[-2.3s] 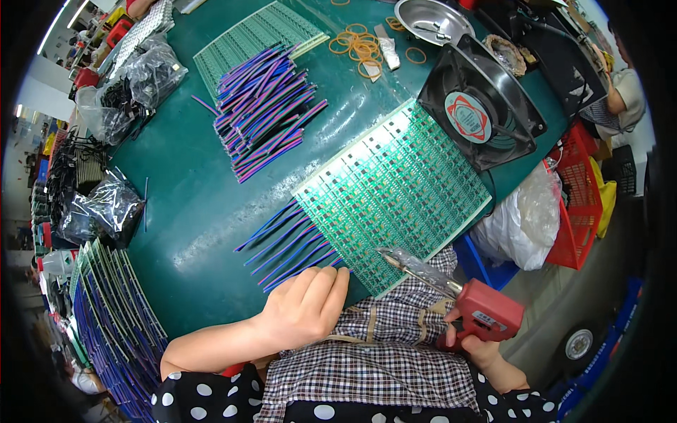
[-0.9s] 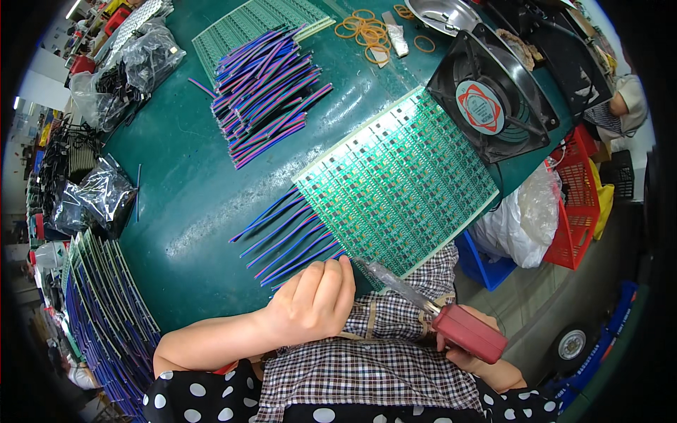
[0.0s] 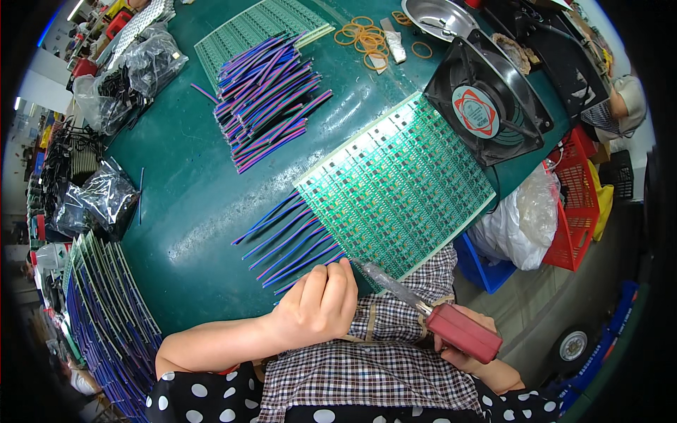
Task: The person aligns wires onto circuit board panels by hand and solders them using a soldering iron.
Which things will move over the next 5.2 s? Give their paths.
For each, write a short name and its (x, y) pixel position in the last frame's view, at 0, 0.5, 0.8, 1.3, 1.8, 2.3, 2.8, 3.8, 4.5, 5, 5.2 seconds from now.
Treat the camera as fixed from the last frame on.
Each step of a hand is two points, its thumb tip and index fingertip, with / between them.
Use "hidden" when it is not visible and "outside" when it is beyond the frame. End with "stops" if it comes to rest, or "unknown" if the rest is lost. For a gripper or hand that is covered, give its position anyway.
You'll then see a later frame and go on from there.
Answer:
red soldering gun: (451, 326) (449, 328) (456, 324) (450, 327) (457, 325) (461, 317) (478, 306) (483, 307) (468, 325) (457, 325) (453, 326)
blue and pink wire: (288, 287) (286, 287) (285, 285) (280, 287) (280, 289) (296, 289) (313, 287) stops
blue and pink wire: hidden hidden hidden hidden hidden hidden hidden (290, 143) (344, 263) stops
left hand: (331, 280)/(341, 262) (331, 279)/(341, 261) (330, 284)/(340, 262) (331, 290)/(344, 263) (331, 288)/(343, 264) (333, 284)/(342, 264) (281, 156)/(282, 141) (270, 184)/(267, 176) (334, 290)/(346, 268) (339, 280)/(343, 268) (339, 280)/(343, 269)
right hand: (426, 359)/(441, 312) (424, 358)/(445, 312) (430, 358)/(444, 310) (423, 358)/(443, 311) (432, 358)/(445, 312) (430, 354)/(447, 308) (467, 340)/(459, 294) (469, 342)/(462, 301) (447, 354)/(448, 314) (431, 354)/(441, 313) (430, 356)/(440, 313)

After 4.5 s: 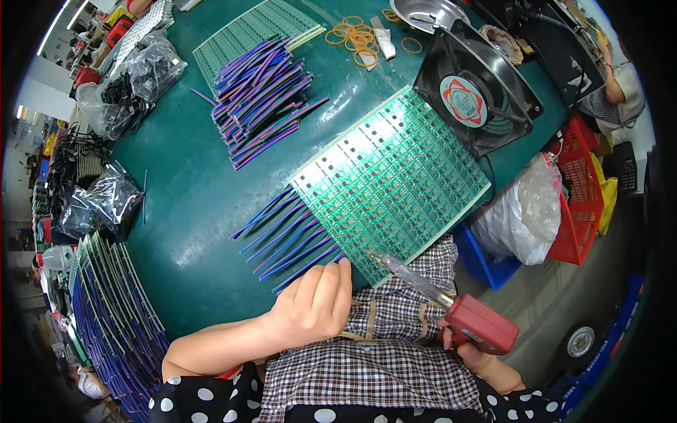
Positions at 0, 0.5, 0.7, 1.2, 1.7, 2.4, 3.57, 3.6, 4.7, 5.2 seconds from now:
red soldering gun: (469, 319) (457, 320) (452, 320) (456, 324) (449, 329) (459, 328) (453, 322) (451, 322) (485, 298) (488, 298)
blue and pink wire: hidden hidden hidden hidden hidden hidden hidden hidden (314, 108) (289, 138)
left hand: (331, 284)/(342, 261) (335, 274)/(338, 262) (336, 274)/(338, 262) (336, 272)/(338, 262) (336, 271)/(338, 262) (338, 270)/(339, 263) (333, 284)/(339, 263) (334, 283)/(339, 263) (308, 151)/(311, 134) (309, 137)/(312, 131)
right hand: (447, 350)/(449, 309) (431, 349)/(441, 308) (430, 351)/(440, 307) (433, 357)/(442, 311) (425, 360)/(443, 312) (431, 365)/(446, 318) (426, 356)/(443, 307) (426, 356)/(443, 307) (473, 335)/(458, 295) (478, 332)/(460, 296)

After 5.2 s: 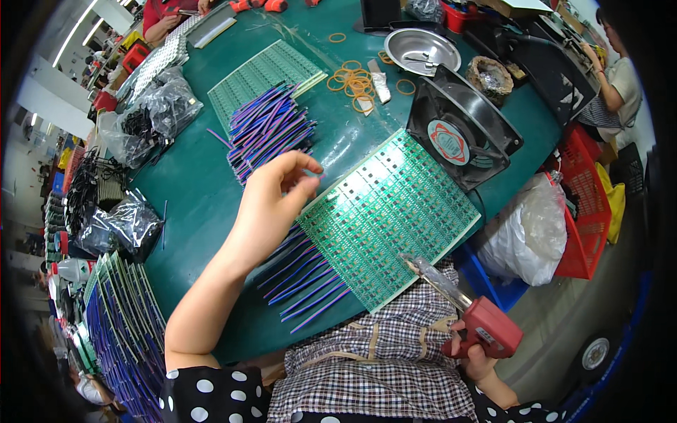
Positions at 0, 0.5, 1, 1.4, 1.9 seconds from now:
red soldering gun: (483, 320) (481, 333) (460, 345) (454, 347) (455, 351)
blue and pink wire: (295, 180) (348, 292) stops
left hand: (312, 180)/(315, 174) (339, 312)/(351, 294) stops
right hand: (473, 353)/(457, 320) (468, 363)/(462, 322) (442, 374)/(448, 331) (429, 378)/(443, 332) (430, 382)/(444, 336)

